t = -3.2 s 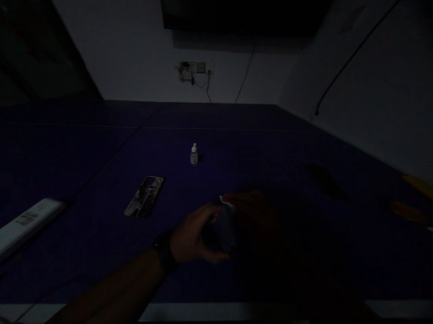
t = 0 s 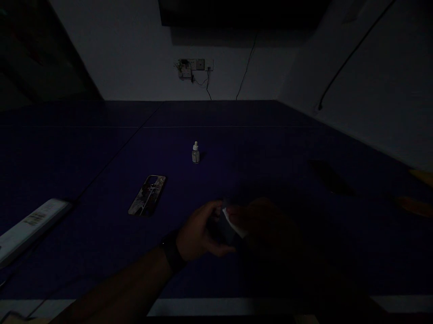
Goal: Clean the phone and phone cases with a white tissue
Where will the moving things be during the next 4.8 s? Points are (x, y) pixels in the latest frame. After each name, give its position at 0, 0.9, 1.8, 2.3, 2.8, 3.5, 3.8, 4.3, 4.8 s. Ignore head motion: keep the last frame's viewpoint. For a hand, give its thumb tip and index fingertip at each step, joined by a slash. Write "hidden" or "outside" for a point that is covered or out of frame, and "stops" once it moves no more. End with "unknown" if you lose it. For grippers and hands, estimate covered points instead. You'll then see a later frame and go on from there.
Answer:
blue smartphone: (226, 228) (220, 225) (220, 230) (220, 229) (221, 230) (217, 225) (220, 231) stops
white tissue: (233, 224) (223, 227) (223, 218) (221, 226) (223, 227) (222, 250) (220, 232) stops
left hand: (239, 258)/(230, 211) (230, 245)/(220, 192) (231, 252)/(221, 194) (231, 254)/(221, 195) (231, 253)/(221, 196) (219, 204)/(218, 196) (220, 206)/(219, 198) stops
right hand: (248, 233)/(230, 218) (234, 235)/(218, 229) (235, 227)/(219, 219) (233, 233)/(219, 228) (234, 233)/(218, 227) (238, 264)/(217, 256) (236, 243)/(216, 236) stops

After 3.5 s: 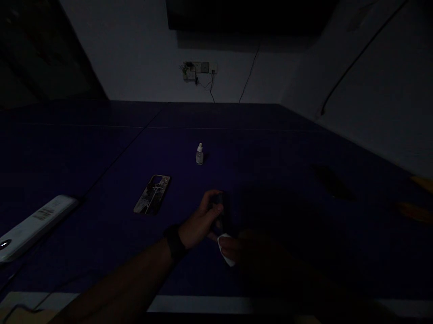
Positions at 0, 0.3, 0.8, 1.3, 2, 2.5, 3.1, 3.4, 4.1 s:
blue smartphone: (221, 225) (224, 231) (224, 232) (225, 231) (220, 242) (234, 209) (228, 219) (226, 218) (226, 223)
white tissue: (226, 249) (225, 231) (226, 231) (225, 232) (220, 248) (248, 197) (238, 228) (241, 205) (240, 212)
left hand: (224, 204)/(222, 197) (225, 207)/(223, 199) (225, 208)/(224, 199) (226, 208)/(224, 198) (219, 197)/(224, 205) unknown
right hand: (242, 263)/(221, 255) (240, 243)/(221, 235) (240, 243)/(221, 236) (238, 244)/(220, 237) (227, 264)/(214, 246) (236, 225)/(239, 187) (238, 236)/(233, 223) (232, 235)/(233, 191) (235, 236)/(233, 204)

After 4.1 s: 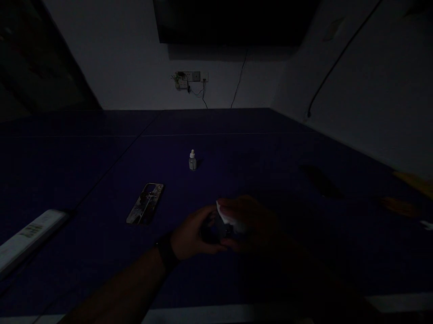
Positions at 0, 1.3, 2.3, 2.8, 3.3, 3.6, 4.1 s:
white tissue: (229, 217) (221, 202) (218, 241) (218, 203) (219, 219) (219, 208) (219, 227)
left hand: (226, 254)/(223, 210) (234, 275)/(217, 196) (231, 269)/(210, 197) (232, 274)/(215, 195) (232, 275)/(214, 196) (233, 275)/(216, 196) (229, 258)/(213, 197)
right hand: (224, 241)/(221, 209) (231, 212)/(215, 200) (231, 253)/(213, 247) (230, 211)/(212, 201) (233, 231)/(213, 223) (231, 218)/(214, 209) (234, 238)/(216, 226)

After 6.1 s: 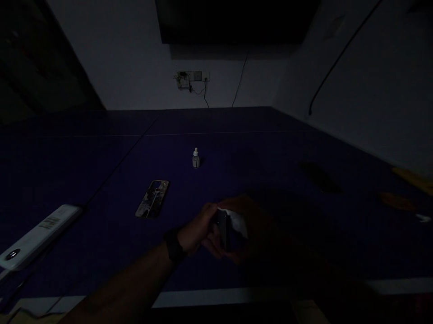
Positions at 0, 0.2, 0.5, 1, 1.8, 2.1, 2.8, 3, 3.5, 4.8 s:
blue smartphone: (226, 231) (226, 214) (224, 216) (219, 220) (219, 226) (218, 226) (223, 224) (225, 225) (223, 220) (223, 223)
white tissue: (235, 222) (240, 203) (238, 203) (230, 233) (229, 230) (229, 236) (231, 205) (231, 199) (223, 214) (223, 199)
right hand: (225, 248)/(221, 210) (228, 231)/(228, 193) (228, 232)/(226, 192) (238, 242)/(226, 236) (228, 249)/(228, 220) (233, 256)/(231, 224) unknown

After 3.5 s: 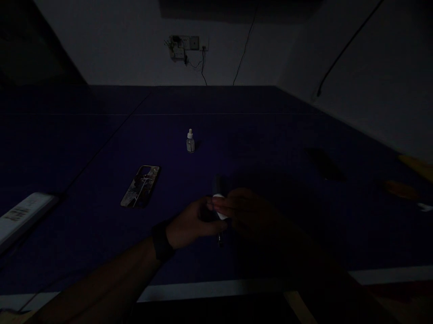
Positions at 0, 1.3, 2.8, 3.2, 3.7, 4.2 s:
white tissue: (220, 206) (219, 189) (217, 234) (267, 248) (261, 198) (241, 181)
left hand: (232, 229)/(223, 213) (228, 236)/(223, 215) (222, 207)/(219, 213) (224, 243)/(224, 214) (200, 219)/(224, 208) (201, 223)/(233, 215)
right hand: (232, 216)/(215, 209) (231, 198)/(212, 187) (225, 253)/(207, 245) (279, 257)/(256, 245) (269, 203)/(256, 192) (249, 183)/(239, 178)

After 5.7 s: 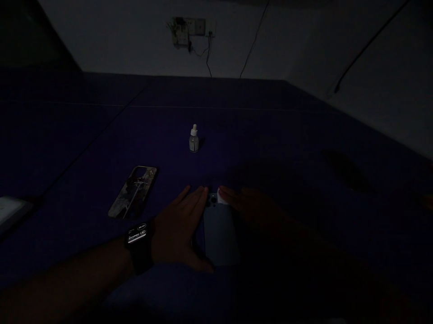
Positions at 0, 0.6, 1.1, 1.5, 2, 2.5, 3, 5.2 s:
white tissue: (222, 195) (210, 222) (210, 217) (218, 217) (213, 217) (208, 220) (222, 197) (215, 237)
right hand: (242, 210)/(219, 199) (228, 234)/(209, 221) (221, 226)/(210, 224) (230, 227)/(216, 225) (229, 227)/(214, 224) (223, 232)/(210, 228) (231, 210)/(218, 207) (231, 248)/(221, 248)

